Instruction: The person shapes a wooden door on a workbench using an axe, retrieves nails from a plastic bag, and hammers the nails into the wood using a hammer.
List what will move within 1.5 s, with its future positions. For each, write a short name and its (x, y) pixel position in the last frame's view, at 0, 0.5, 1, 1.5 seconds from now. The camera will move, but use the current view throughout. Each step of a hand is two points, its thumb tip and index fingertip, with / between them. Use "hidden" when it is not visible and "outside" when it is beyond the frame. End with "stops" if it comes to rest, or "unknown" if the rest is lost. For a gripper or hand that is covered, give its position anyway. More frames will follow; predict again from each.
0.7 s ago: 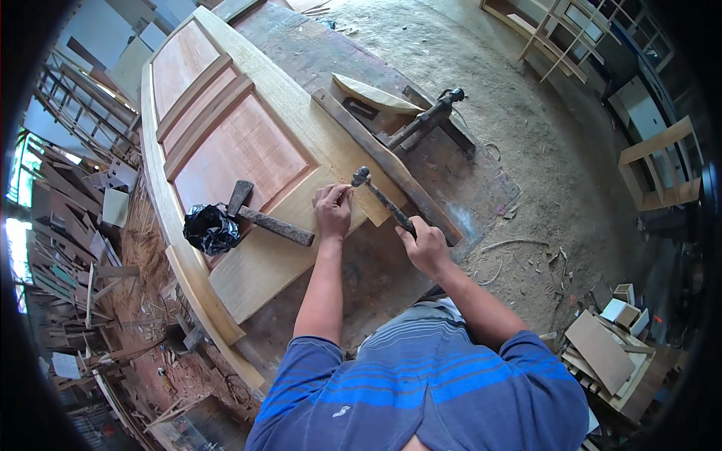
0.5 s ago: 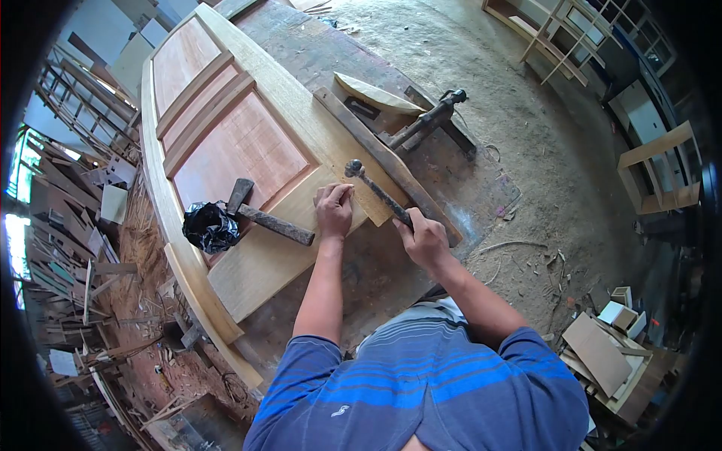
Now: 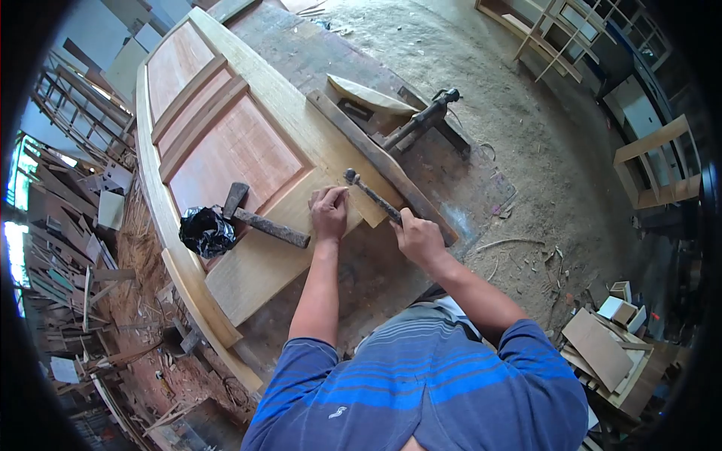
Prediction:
small metal hammer: (373, 197) (371, 202) (404, 209) (387, 206)
right hand: (394, 220)/(405, 219) (394, 228)/(405, 226) (417, 241)/(427, 240) (405, 235)/(415, 233)

